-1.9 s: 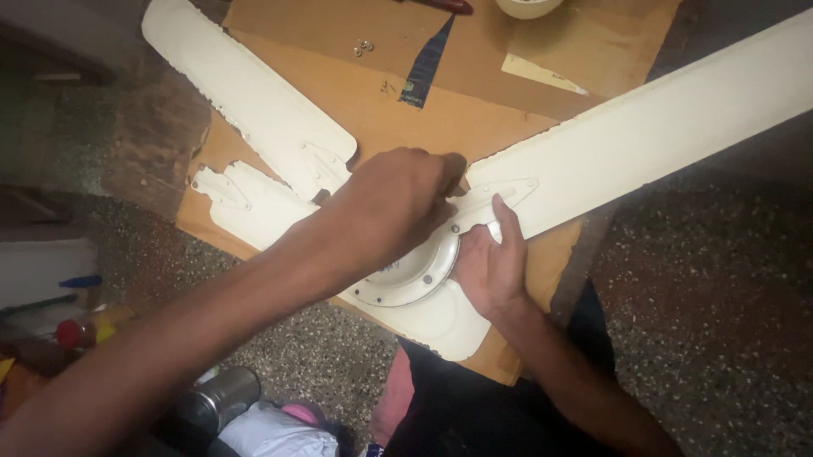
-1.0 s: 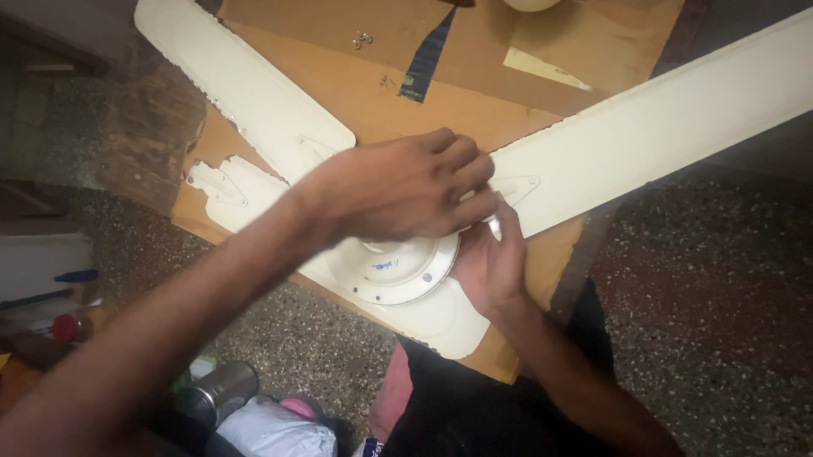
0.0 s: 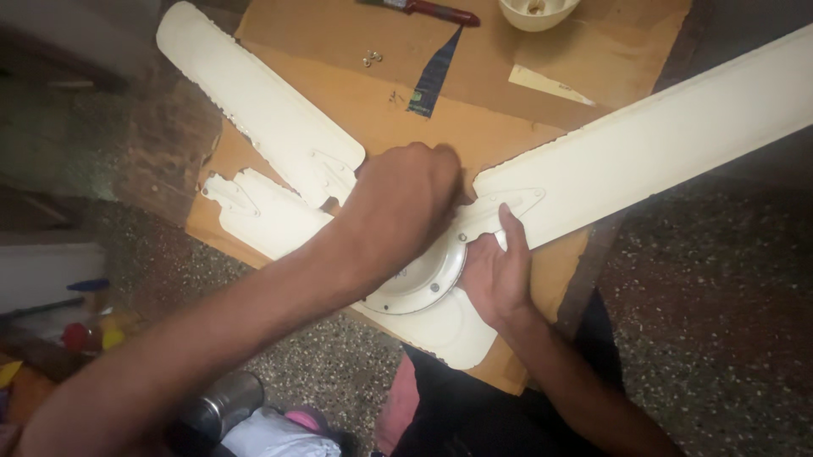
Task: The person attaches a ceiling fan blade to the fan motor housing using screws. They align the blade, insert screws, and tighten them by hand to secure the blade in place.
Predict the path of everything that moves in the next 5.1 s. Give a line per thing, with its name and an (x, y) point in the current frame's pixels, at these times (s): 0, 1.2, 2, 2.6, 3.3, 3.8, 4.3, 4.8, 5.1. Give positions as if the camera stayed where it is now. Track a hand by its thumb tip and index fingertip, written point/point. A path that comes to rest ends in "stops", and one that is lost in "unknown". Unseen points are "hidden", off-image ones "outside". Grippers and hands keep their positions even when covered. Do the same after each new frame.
left hand: (461, 192)/(445, 183) (449, 191)/(442, 179) (447, 189)/(443, 185) (450, 212)/(467, 206) (450, 206)/(473, 198) (470, 228)/(461, 214) (475, 224)/(460, 209) (466, 240)/(459, 206) (466, 191)/(439, 183)

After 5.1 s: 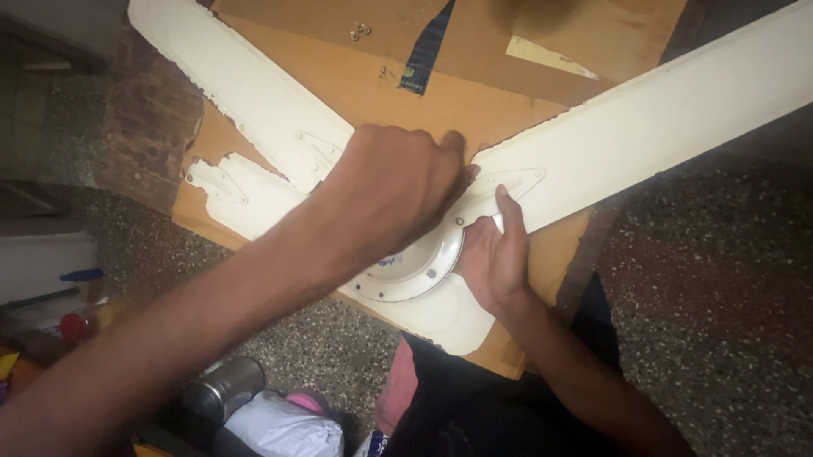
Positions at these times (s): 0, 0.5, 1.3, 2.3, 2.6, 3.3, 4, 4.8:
left hand: (461, 177)/(433, 169) (461, 177)/(453, 160) (462, 178)/(454, 161) (466, 180)/(446, 166) (458, 202)/(463, 181) (434, 194)/(453, 188) (441, 196)/(433, 171) (458, 174)/(426, 182)

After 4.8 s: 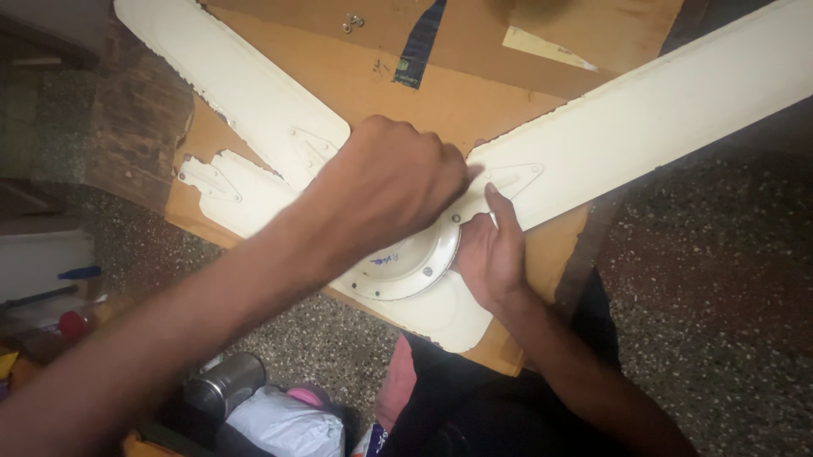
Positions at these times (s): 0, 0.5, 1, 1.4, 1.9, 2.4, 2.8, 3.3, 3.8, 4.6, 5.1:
left hand: (453, 171)/(421, 179) (454, 189)/(458, 174) (461, 189)/(433, 175) (459, 185)/(466, 164) (460, 194)/(463, 172) (469, 195)/(467, 168) (450, 170)/(415, 154) (417, 179)/(406, 160) (430, 181)/(432, 164) (444, 172)/(408, 148) (434, 162)/(393, 166)

